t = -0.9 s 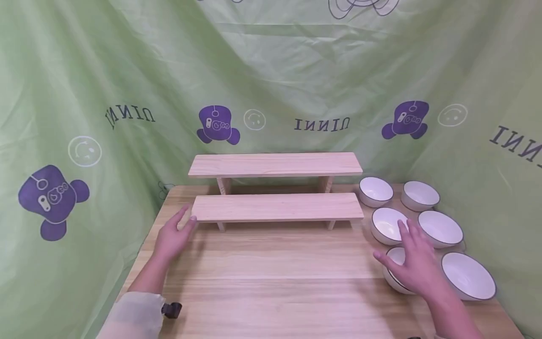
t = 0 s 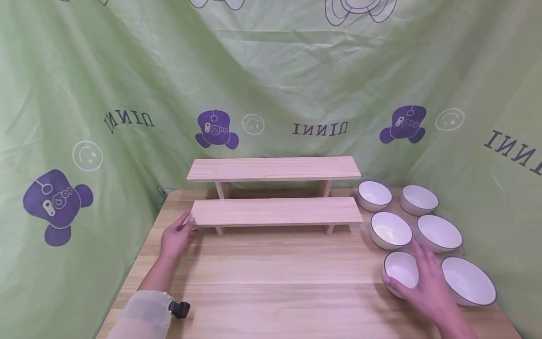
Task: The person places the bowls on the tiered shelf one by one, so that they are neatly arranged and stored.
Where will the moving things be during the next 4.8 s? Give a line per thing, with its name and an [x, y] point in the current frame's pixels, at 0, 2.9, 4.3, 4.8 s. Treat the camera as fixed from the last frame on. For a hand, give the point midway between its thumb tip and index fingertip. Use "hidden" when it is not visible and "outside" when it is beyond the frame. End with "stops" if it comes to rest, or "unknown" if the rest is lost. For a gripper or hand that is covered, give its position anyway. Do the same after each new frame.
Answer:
right hand: [402, 260] [411, 275] unknown

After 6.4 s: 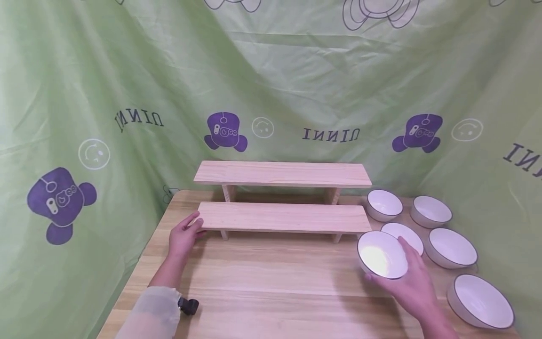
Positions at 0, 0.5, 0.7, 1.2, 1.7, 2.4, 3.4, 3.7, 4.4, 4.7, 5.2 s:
small white bowl with dark rim: [382, 256] [369, 252] [366, 251] [357, 246] [347, 239] [336, 232] [322, 220] [318, 217] [307, 209] [303, 206] [297, 200]
right hand: [388, 258] [374, 254] [370, 252] [360, 247] [351, 240] [340, 232] [324, 220] [320, 217] [308, 209] [305, 205] [299, 199]

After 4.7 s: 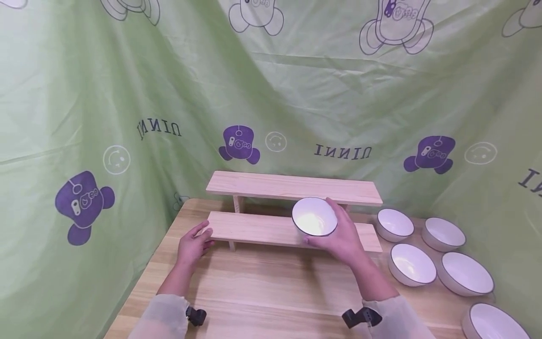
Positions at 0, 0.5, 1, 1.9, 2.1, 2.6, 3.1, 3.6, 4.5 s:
small white bowl with dark rim: [314, 219] [308, 213] [304, 206] [292, 194] [289, 191] [281, 182] [274, 178] [268, 175] [262, 175]
right hand: [316, 219] [311, 212] [307, 206] [295, 192] [291, 189] [283, 181] [276, 176] [271, 174] [265, 173]

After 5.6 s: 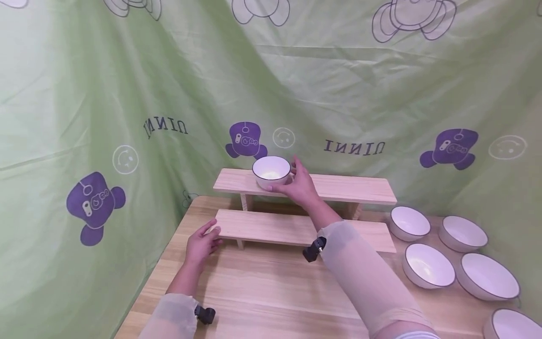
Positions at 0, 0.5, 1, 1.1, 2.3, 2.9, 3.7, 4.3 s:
right hand: [282, 170] [294, 174] [302, 176] [304, 177] [332, 186] [342, 192] [353, 201] [361, 209]

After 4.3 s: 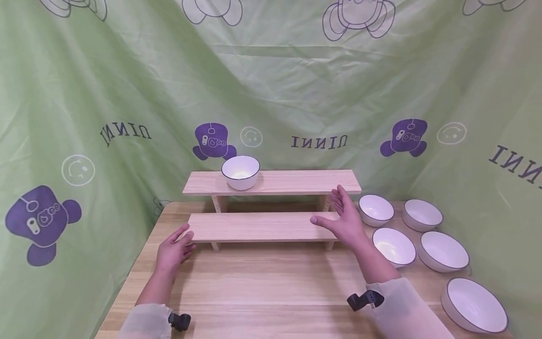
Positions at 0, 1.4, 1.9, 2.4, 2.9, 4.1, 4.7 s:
right hand: [327, 201] [349, 221] [360, 232] [375, 242] [389, 250] [434, 272] [466, 282]

